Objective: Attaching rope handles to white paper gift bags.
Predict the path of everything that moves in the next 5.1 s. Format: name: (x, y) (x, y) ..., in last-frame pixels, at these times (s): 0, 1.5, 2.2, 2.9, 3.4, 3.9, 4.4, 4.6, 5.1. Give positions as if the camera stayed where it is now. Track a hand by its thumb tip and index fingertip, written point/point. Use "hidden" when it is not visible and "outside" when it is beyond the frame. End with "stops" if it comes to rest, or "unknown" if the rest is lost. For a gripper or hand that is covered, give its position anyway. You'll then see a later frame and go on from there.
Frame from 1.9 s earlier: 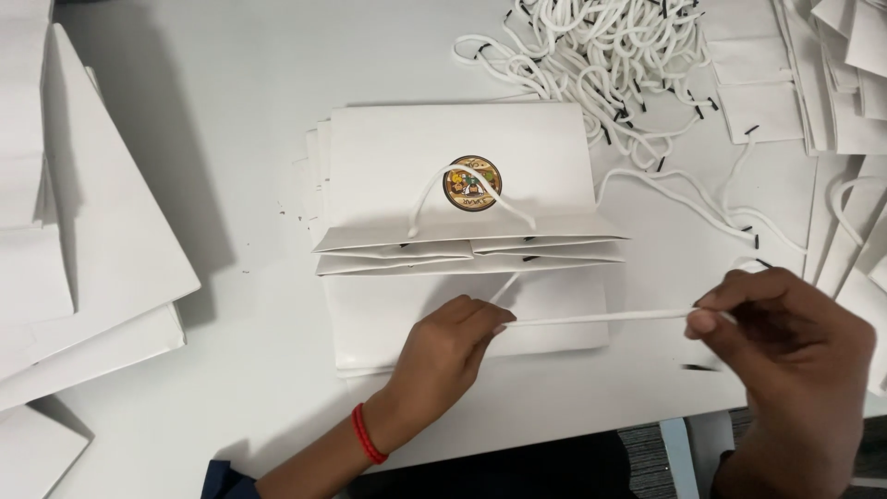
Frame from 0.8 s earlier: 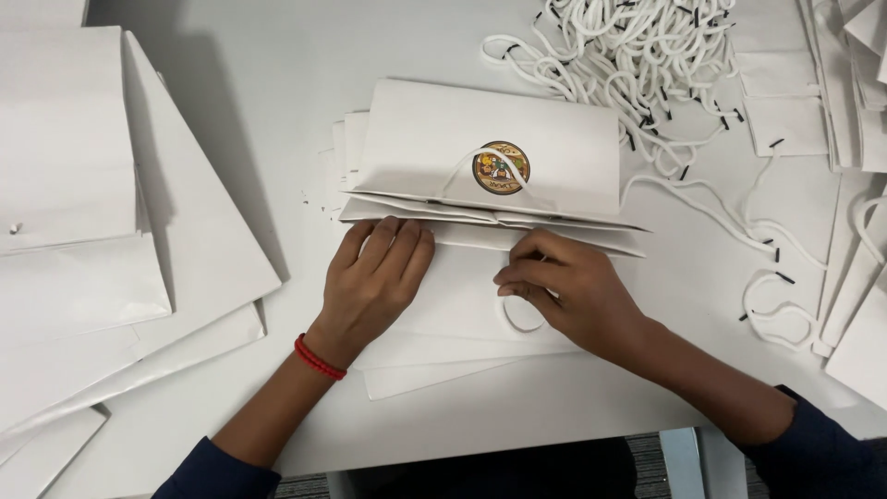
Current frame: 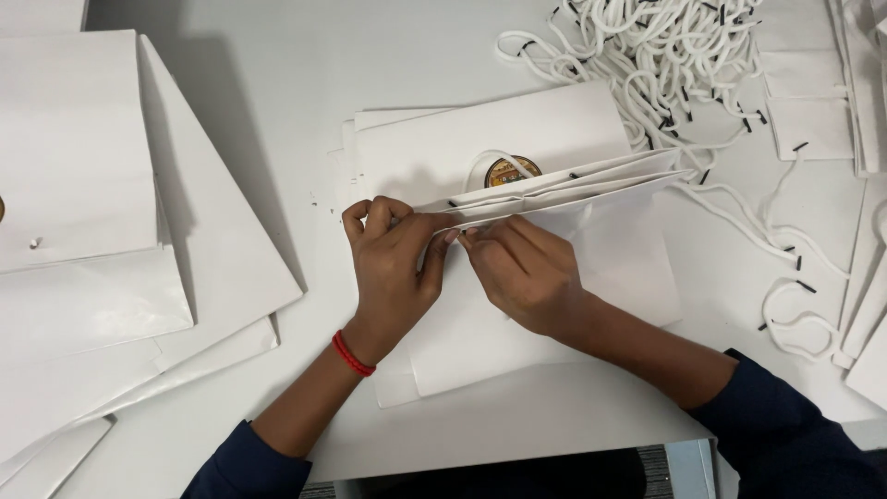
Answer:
white paper gift bag with round logo: (520, 215) (525, 214) (530, 226) (545, 238) (579, 280) (843, 364) outside outside outside
white rope handle with black tips: (510, 316) (488, 314) (473, 277) (501, 365) (487, 418) (628, 452) (810, 294) outside outside
left hand: (449, 229)/(452, 221) (481, 247)/(463, 251) (458, 246)/(469, 246) (450, 291)/(432, 239) (433, 303)/(417, 261) (523, 329)/(517, 273) (555, 365)/(577, 350) (545, 368)/(564, 346) (541, 361)/(555, 314)
right hand: (465, 237)/(483, 247) (493, 243)/(500, 236) (478, 311)/(463, 294) (709, 239)/(699, 218) (688, 346)/(707, 304) (867, 476)/outside outside outside (728, 282)/(736, 250)

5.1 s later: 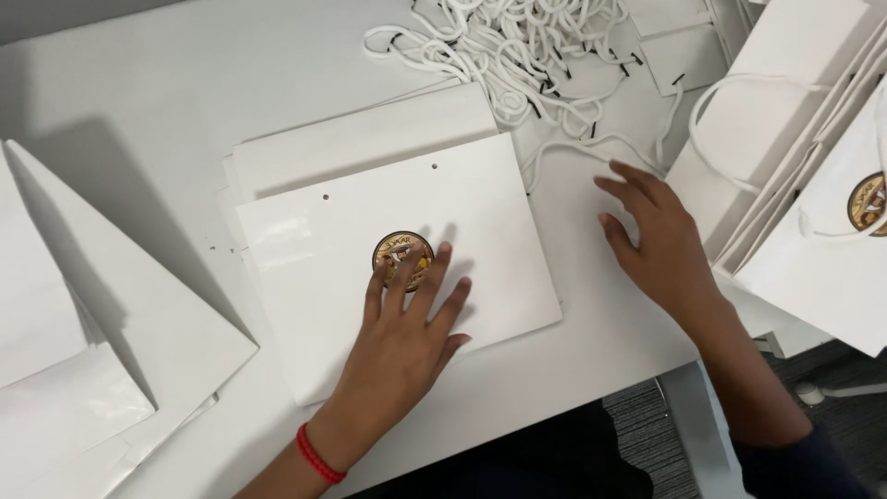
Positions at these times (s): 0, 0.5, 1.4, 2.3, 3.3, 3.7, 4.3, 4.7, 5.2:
white rope handle with black tips: (579, 150) (559, 166) (460, 146) (418, 171) (426, 202) (415, 207) (411, 209) (407, 203) (416, 206)
left hand: (459, 335)/(461, 287) (503, 362)/(493, 291) (459, 225)/(440, 174) (331, 191)/(366, 209) (438, 226)/(421, 187) (422, 202)/(390, 154) (396, 211)/(407, 177) (399, 211)/(408, 177) (403, 216)/(408, 175)
right hand: (608, 215)/(605, 184) (565, 179)/(552, 167) (491, 136)/(471, 118) (514, 165)/(508, 152) (449, 191)/(449, 186) (434, 171)/(433, 166) (437, 186)/(428, 178) (443, 173)/(437, 158) (440, 231)/(448, 229)

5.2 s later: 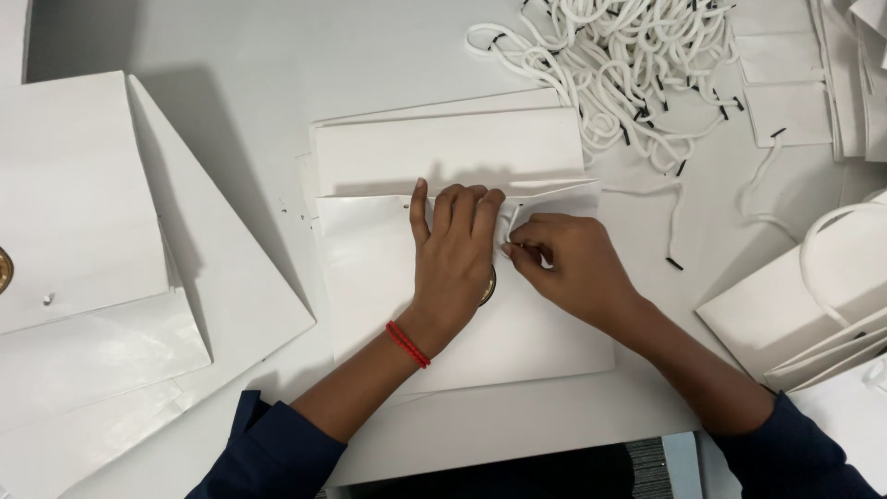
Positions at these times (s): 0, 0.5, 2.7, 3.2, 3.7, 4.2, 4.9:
white paper gift bag with round logo: (462, 258) (461, 257) (461, 257) (461, 257) (461, 257) (461, 257) (481, 269)
white rope handle with black tips: (513, 236) (587, 221) (489, 273) (551, 287) (556, 266) (513, 247) (543, 268)
left hand: (477, 231)/(493, 192) (553, 327)/(553, 314) (504, 309)/(492, 272) (527, 367)/(539, 335) (484, 333)/(478, 253) (414, 226)/(376, 162) (424, 234)/(417, 219)
right hand: (511, 253)/(520, 253) (579, 239)/(573, 238) (815, 291)/(814, 248) (549, 341)/(508, 305) (495, 345)/(477, 313) (474, 220)/(459, 215) (434, 234)/(449, 244)

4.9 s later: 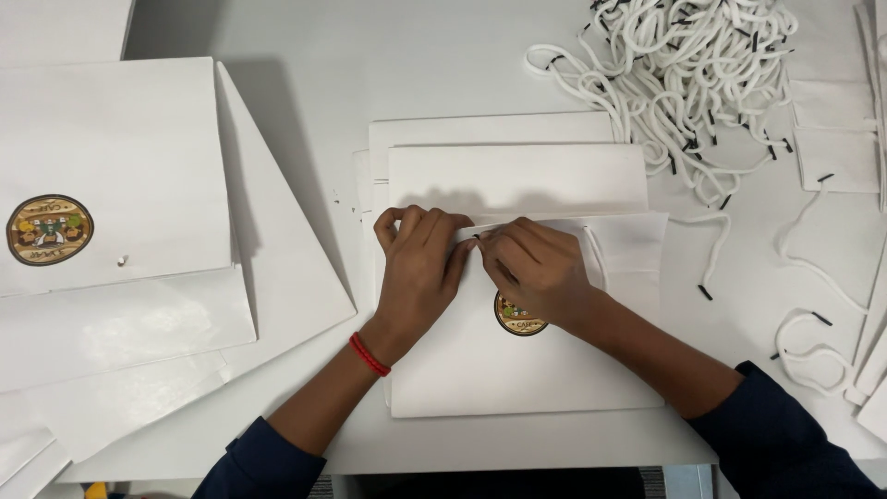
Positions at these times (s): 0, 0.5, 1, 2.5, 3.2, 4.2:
white paper gift bag with round logo: (524, 280) (528, 282) (528, 286) (534, 295) (546, 321) (516, 282)
white rope handle with black tips: (589, 284) (572, 312) (570, 327) (523, 322) (544, 356) (523, 226)
left hand: (469, 240)/(465, 225) (465, 252)/(474, 242) (485, 247)/(476, 252) (483, 246)/(480, 237) (504, 274)/(504, 261) (513, 313)/(533, 302)
right hand: (481, 241)/(496, 252) (482, 250)/(481, 228) (506, 242)/(502, 244) (479, 342)/(483, 337) (552, 300)/(554, 257) (602, 310)/(594, 287)

